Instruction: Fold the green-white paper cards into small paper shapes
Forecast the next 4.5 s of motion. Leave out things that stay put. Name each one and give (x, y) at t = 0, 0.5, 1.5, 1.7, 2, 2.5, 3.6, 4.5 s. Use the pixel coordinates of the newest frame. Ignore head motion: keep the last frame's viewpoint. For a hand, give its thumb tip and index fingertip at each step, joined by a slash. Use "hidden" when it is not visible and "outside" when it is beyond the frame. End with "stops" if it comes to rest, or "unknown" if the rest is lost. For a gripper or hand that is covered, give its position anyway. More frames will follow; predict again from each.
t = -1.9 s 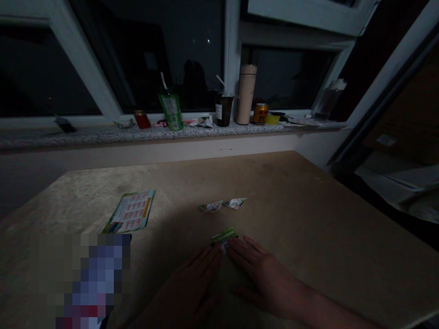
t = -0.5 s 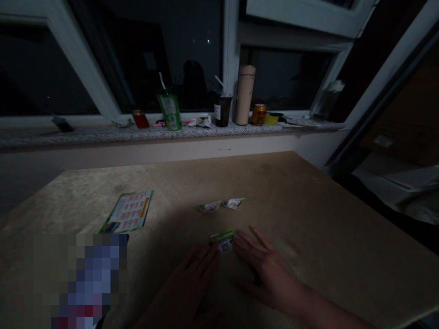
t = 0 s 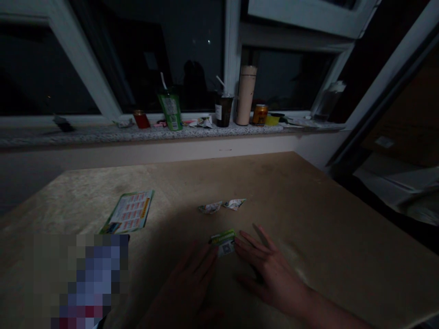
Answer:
green-white paper card: (224, 242) (222, 234) (215, 234) (217, 231) (219, 233) (223, 233) (222, 233) (226, 232)
left hand: (216, 311)/(222, 261) (212, 262)/(218, 245) (213, 242)/(215, 224) (212, 243)/(216, 227) (213, 244)/(218, 229) (220, 272)/(226, 239) (218, 291)/(226, 242) (222, 296)/(233, 246)
right hand: (241, 279)/(230, 249) (233, 256)/(228, 245) (230, 238)/(214, 225) (229, 239)/(216, 226) (236, 239)/(222, 233) (240, 240)/(231, 238) (240, 253)/(232, 238) (233, 243)/(232, 235)

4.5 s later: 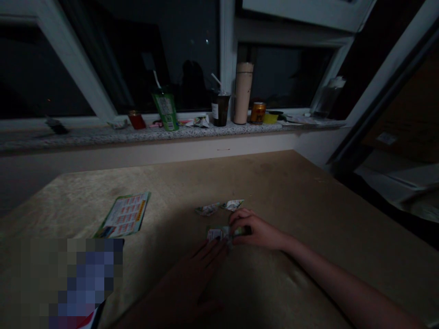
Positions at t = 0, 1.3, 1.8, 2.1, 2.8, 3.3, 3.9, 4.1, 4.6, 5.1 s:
right hand: (232, 246)/(230, 237) (224, 230)/(230, 229) (224, 230)/(229, 229) (224, 230)/(229, 228) (228, 228)/(227, 227) (236, 275)/(225, 243) (241, 273)/(230, 243) (241, 268)/(231, 242) (242, 262)/(234, 239) (242, 255)/(237, 236)

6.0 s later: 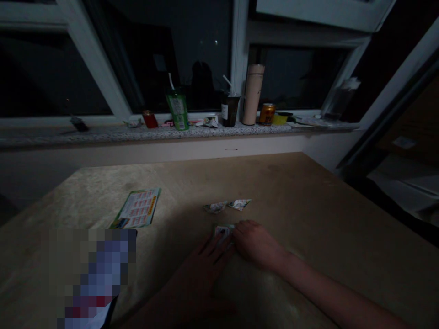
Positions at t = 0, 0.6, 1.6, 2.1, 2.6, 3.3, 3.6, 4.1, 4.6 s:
green-white paper card: (226, 232) (225, 231) (227, 238) (234, 240) (234, 240) (238, 248) (237, 248) (235, 240) (233, 237)
left hand: (234, 313)/(238, 244) (232, 262)/(235, 243) (218, 240)/(222, 227) (218, 237)/(222, 222) (218, 244)/(229, 235) (228, 275)/(244, 248) (228, 281)/(240, 246) (225, 286)/(229, 238) (227, 281)/(236, 242)
right hand: (235, 240)/(236, 242) (236, 242)/(235, 241) (237, 238)/(238, 243) (235, 236)/(230, 230) (250, 246)/(227, 237) (247, 261)/(241, 257) (246, 264)/(249, 254) (239, 241)/(244, 246) (238, 236)/(241, 243)

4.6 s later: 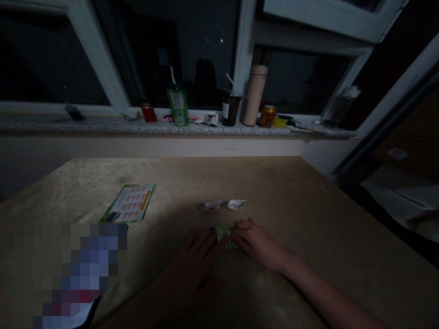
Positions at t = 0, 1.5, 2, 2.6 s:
left hand: (217, 281)/(228, 242) (220, 292)/(233, 244) (225, 301)/(234, 244) (225, 305)/(234, 250)
right hand: (231, 237)/(234, 244) (230, 235)/(231, 238) (229, 236)/(230, 238) (249, 260)/(236, 247)

